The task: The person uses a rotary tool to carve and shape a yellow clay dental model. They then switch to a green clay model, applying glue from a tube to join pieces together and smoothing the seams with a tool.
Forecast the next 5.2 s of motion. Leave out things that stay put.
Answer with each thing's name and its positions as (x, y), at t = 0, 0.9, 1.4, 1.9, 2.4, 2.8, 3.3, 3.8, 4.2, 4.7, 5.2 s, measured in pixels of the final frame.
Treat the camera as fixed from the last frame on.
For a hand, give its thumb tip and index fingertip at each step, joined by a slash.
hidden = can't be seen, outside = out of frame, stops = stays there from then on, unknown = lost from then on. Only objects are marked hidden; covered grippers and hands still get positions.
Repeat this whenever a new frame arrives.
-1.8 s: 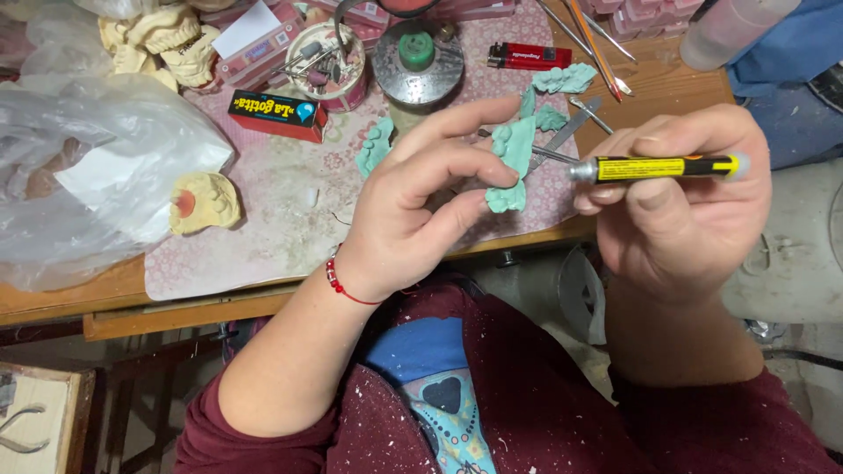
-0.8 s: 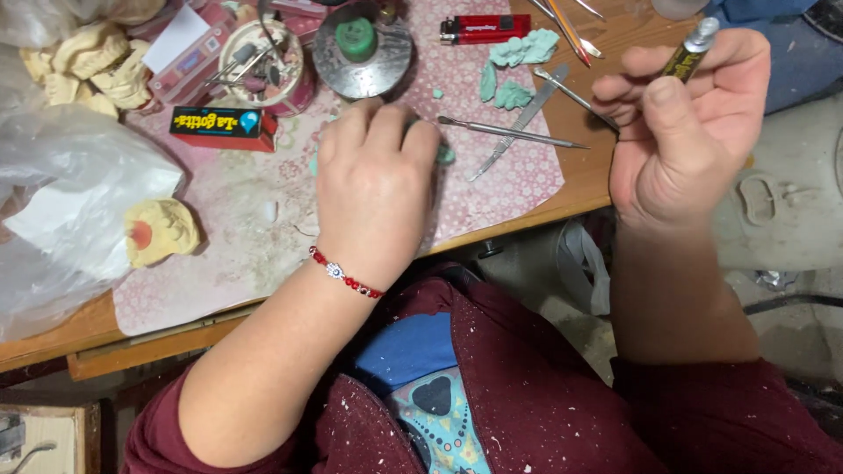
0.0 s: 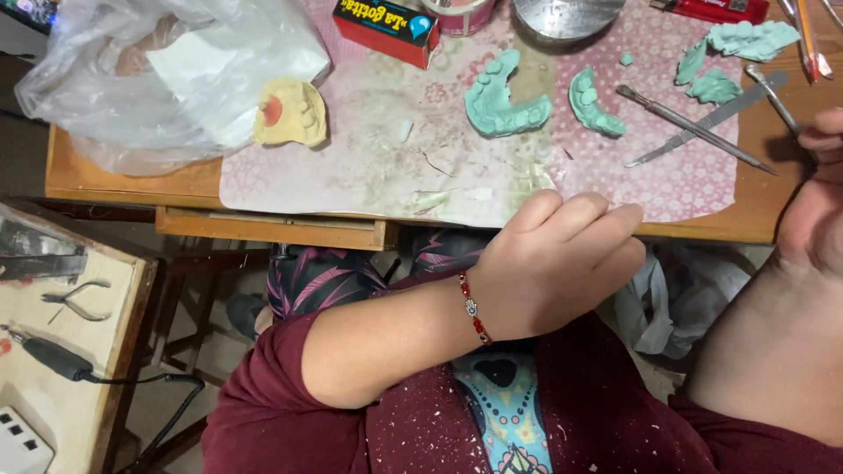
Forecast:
rounded green dental model fragment: (713, 87) (713, 87) (713, 87) (713, 87) (713, 87) (713, 87) (715, 102) (820, 74) (816, 125) (810, 131) (792, 136)
small green dental model fragment: (690, 61) (690, 61) (690, 61) (686, 68) (652, 79) (647, 78) hidden hidden hidden hidden hidden
left hand: (618, 239)/(606, 262) (592, 121)/(619, 103) (572, 106)/(579, 100) (630, 67)/(635, 69) (614, 61)/(642, 58) (613, 74)/(653, 67) (673, 90)/(686, 83) (793, 72)/(787, 94) (798, 129)/(799, 125) (767, 147)/outside (769, 170)/(822, 116)
right hand: outside/(829, 129) outside outside outside outside outside outside outside (755, 136)/(836, 108) (807, 141)/(798, 92) (807, 152)/(811, 132)

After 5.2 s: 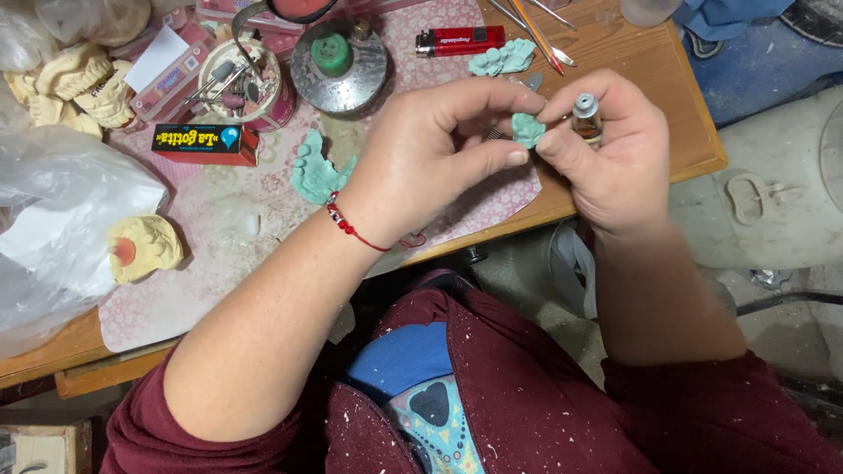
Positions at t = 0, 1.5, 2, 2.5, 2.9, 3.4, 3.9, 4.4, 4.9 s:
yellow and black glue tube: (586, 118) (578, 153) (594, 153) (545, 173) (592, 174) (678, 69) (634, 77) stops
rounded green dental model fragment: (527, 129) (483, 152) (482, 148) (483, 150) (481, 147) (445, 154) (403, 152) (386, 167) (376, 168)
long green dental model fragment: (502, 59) (502, 59) (502, 59) (502, 59) (502, 59) (502, 59) (502, 59) (480, 67) (457, 103)
left hand: (529, 157)/(540, 107) (489, 176)/(482, 122) (488, 174)/(481, 120) (490, 178)/(485, 120) (487, 179)/(481, 118) (455, 187)/(441, 122) (409, 176)/(385, 127) (390, 194)/(368, 143) (381, 193)/(363, 140)
right hand: (545, 136)/(554, 115) (569, 156)/(586, 130) (582, 158)/(600, 127) (541, 184)/(547, 147) (588, 179)/(608, 144) (650, 87)/(685, 42) (617, 94)/(634, 76) (511, 62)/(493, 37) (460, 133)/(473, 56)

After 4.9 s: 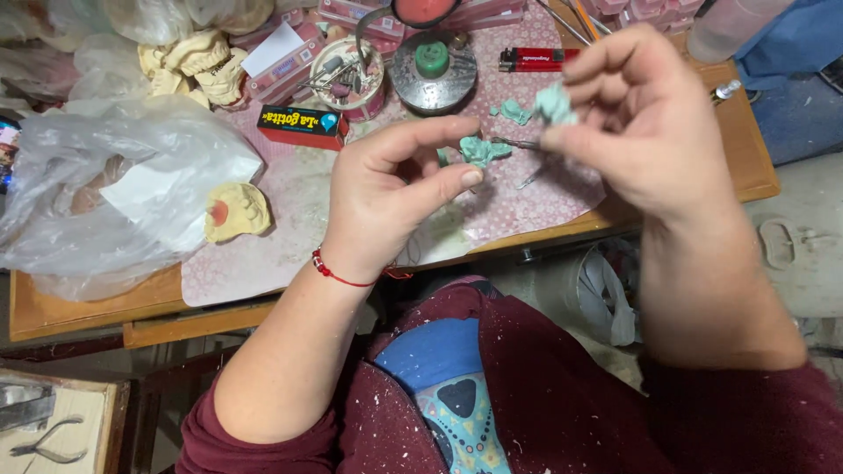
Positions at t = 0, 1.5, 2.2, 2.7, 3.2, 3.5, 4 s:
rounded green dental model fragment: (483, 151) (504, 145) (503, 148) (496, 139) (494, 145) (492, 152) (491, 159)
long green dental model fragment: (555, 105) (537, 130) (530, 136) (523, 131) (519, 136) (517, 144) (516, 146)
left hand: (479, 176)/(471, 128) (508, 163)/(503, 120) (513, 168)/(507, 128) (501, 160)/(493, 121) (497, 163)/(491, 125) (499, 168)/(493, 128) (505, 176)/(496, 130)
right hand: (548, 134)/(571, 68) (553, 120)/(531, 99) (550, 123)/(529, 105) (527, 152)/(537, 116) (513, 153)/(533, 123) (512, 153)/(528, 128) (513, 158)/(528, 132)

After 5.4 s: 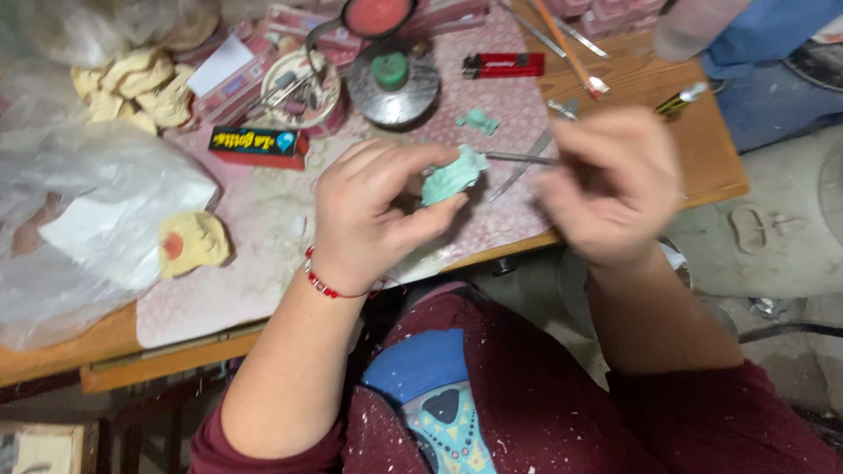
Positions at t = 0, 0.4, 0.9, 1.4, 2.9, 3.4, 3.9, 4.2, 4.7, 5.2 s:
yellow and black glue tube: (678, 101) (681, 113) (586, 167) (504, 172) (612, 111) (572, 110) (539, 125) (480, 173) (451, 180) (449, 182)
rounded green dental model fragment: (444, 183) (441, 181) (437, 185) (436, 184) (434, 193) (237, 293) (248, 317) (212, 320) (204, 329) (232, 301)
long green dental model fragment: (469, 165) (464, 163) (458, 166) (454, 164) (459, 175) (255, 266) (264, 289) (228, 292) (219, 302) (210, 282)
left hand: (466, 195)/(451, 162) (465, 188)/(452, 156) (465, 182)/(452, 151) (465, 177)/(454, 151) (464, 191)/(449, 159) (273, 281)/(256, 251) (286, 301)/(264, 274) (250, 301)/(224, 281) (242, 305)/(220, 289) (245, 286)/(237, 276)
right hand: (544, 170)/(571, 131) (637, 113)/(660, 89) (569, 178)/(606, 140) (496, 186)/(499, 154) (591, 130)/(638, 128) (565, 123)/(554, 111) (518, 129)/(524, 111) (455, 174)/(473, 160) (433, 186)/(448, 171) (433, 188)/(444, 172)

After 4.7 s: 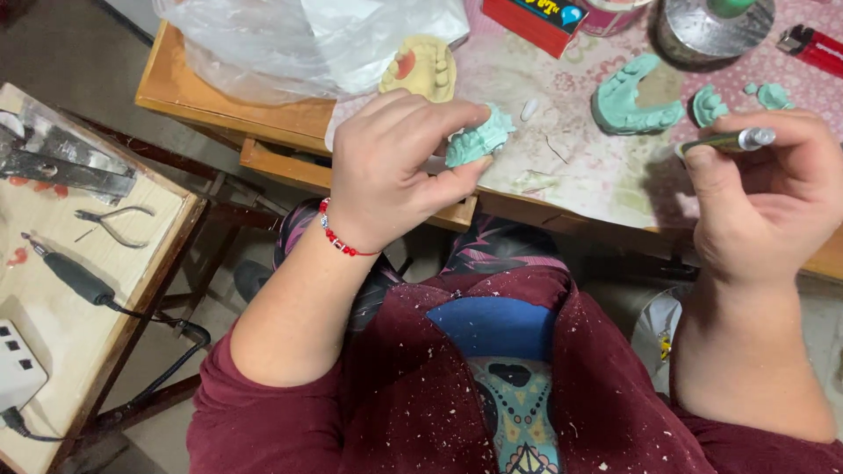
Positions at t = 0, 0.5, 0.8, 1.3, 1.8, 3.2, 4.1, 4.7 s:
yellow and black glue tube: (727, 141) (719, 143) (722, 143) (723, 140) (738, 138) outside (788, 194) (783, 200)
long green dental model fragment: (495, 126) (464, 109) (464, 106) (463, 107) (463, 107) (486, 113) stops
translucent white glue cap: hidden hidden hidden hidden hidden (806, 172) (770, 177) (768, 185)
left hand: (489, 146)/(478, 121) (475, 136)/(471, 122) (468, 134)/(469, 126) (469, 158)/(472, 134) (457, 156)/(466, 141) (805, 161)/(777, 171) (776, 159)/(739, 171) (771, 167)/(712, 184)
right hand: (700, 139)/(734, 130) (693, 141)/(724, 129) (693, 141)/(723, 134) (693, 140)/(725, 127) (706, 140)/(733, 124) outside/(812, 150) (769, 208)/(794, 165) (763, 212)/(782, 167)

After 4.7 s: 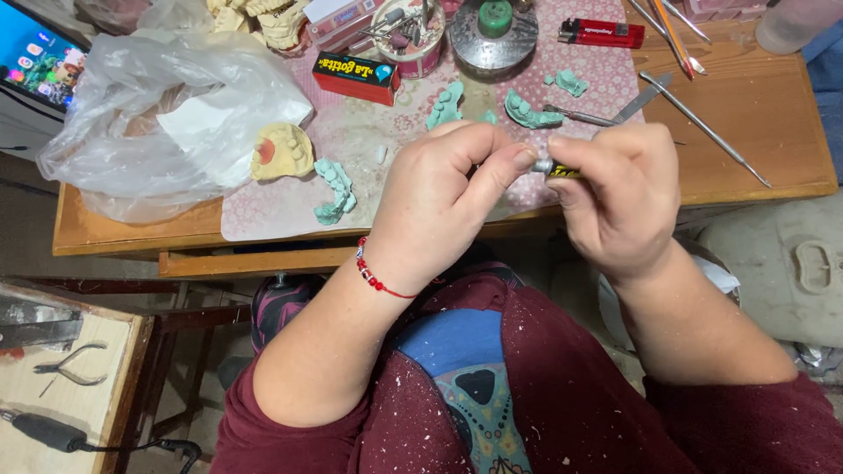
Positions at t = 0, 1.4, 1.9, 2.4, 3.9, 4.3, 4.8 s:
yellow and black glue tube: (561, 170) (532, 214) (509, 256) (497, 270) (526, 187) (514, 212) (507, 256)
translucent white glue cap: (537, 165) (514, 213) (494, 256) (482, 269) (473, 186) (478, 221) (483, 261)
left hand: (527, 152)/(506, 175) (523, 229)/(493, 230) (496, 258)/(464, 271) (489, 277)/(457, 281) (480, 197)/(451, 173) (477, 196)/(449, 223) (492, 270)/(445, 265)
right hand: (558, 182)/(560, 143) (532, 225)/(523, 234) (505, 271)/(505, 236) (494, 286)/(494, 244) (521, 195)/(510, 163) (518, 216)/(501, 201) (510, 266)/(493, 255)

